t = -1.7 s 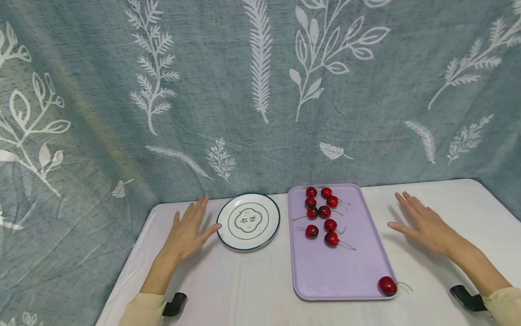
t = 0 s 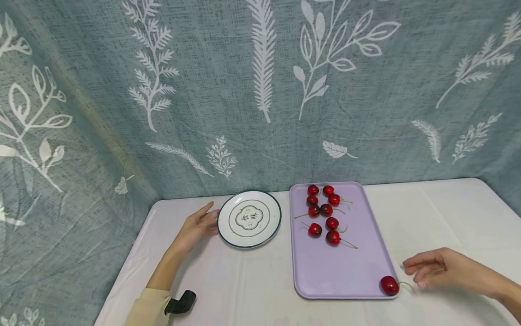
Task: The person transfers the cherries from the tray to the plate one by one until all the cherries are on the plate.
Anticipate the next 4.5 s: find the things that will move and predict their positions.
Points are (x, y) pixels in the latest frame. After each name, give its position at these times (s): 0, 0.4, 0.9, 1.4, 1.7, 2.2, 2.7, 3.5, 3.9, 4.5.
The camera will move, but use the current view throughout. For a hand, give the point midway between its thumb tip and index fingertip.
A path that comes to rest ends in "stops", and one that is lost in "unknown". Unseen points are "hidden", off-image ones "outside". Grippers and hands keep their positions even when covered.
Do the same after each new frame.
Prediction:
red cherry: (389, 286) (389, 286) (390, 285) (389, 278) (380, 261) (363, 241) (342, 232) (319, 218) (308, 209) (295, 201)
right hand: (396, 269) (395, 282) (392, 283) (388, 267) (383, 252) (369, 240) (347, 231) (323, 216) (312, 206) (300, 199)

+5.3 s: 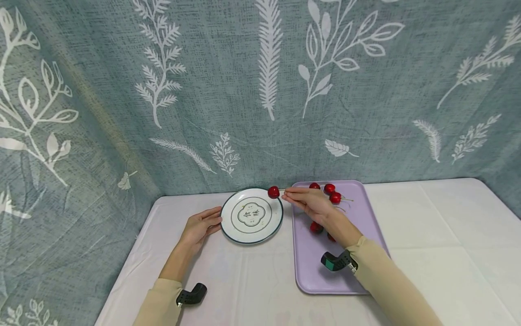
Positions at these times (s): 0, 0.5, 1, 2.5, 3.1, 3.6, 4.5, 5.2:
red cherry: (274, 192) (260, 194) (241, 199) stops
right hand: (278, 191) (263, 192) (242, 197) (242, 194) (261, 185) (285, 187) (339, 185) (337, 200)

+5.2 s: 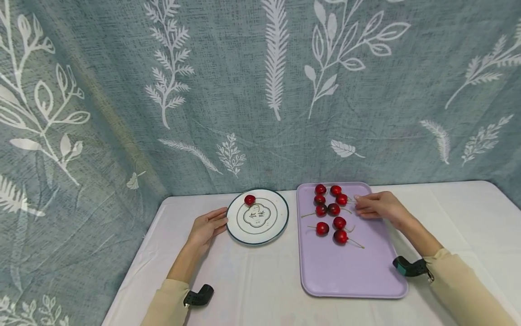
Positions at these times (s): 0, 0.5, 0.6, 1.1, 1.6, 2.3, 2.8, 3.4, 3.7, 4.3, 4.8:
red cherry: (341, 199) (342, 199) (342, 200) (344, 201) (346, 200) (333, 198) (314, 198) (291, 198) (276, 203) (258, 211) (247, 210)
right hand: (343, 198) (343, 199) (343, 199) (343, 200) (347, 198) (334, 197) (317, 196) (294, 196) (278, 201) (260, 207) (250, 207)

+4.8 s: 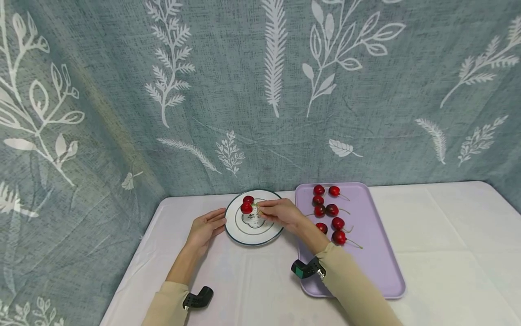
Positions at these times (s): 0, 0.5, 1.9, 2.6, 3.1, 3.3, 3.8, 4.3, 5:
right hand: (250, 205) (244, 207) (239, 206) (249, 198) (265, 196) (269, 192) (293, 199) (319, 208) (341, 224)

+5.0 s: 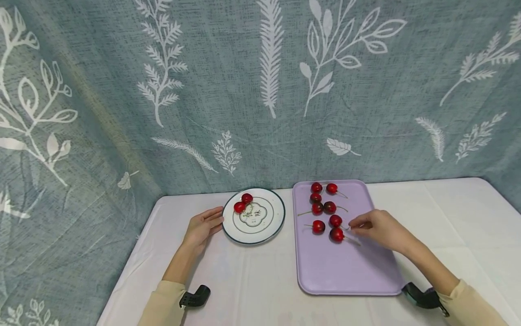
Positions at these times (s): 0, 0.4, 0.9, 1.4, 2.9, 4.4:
red cherry: (336, 235) (336, 235) (337, 233) (333, 226) (303, 214) (252, 217)
right hand: (338, 228) (336, 237) (335, 241) (330, 235) (302, 224) (252, 226)

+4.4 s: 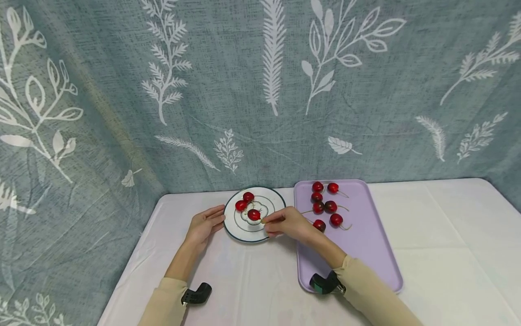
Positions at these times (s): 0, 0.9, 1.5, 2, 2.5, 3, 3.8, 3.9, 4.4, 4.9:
red cherry: (254, 215) (236, 212) stops
right hand: (254, 223) (236, 218) (234, 221) (235, 219) (251, 200) (305, 175) (331, 185) stops

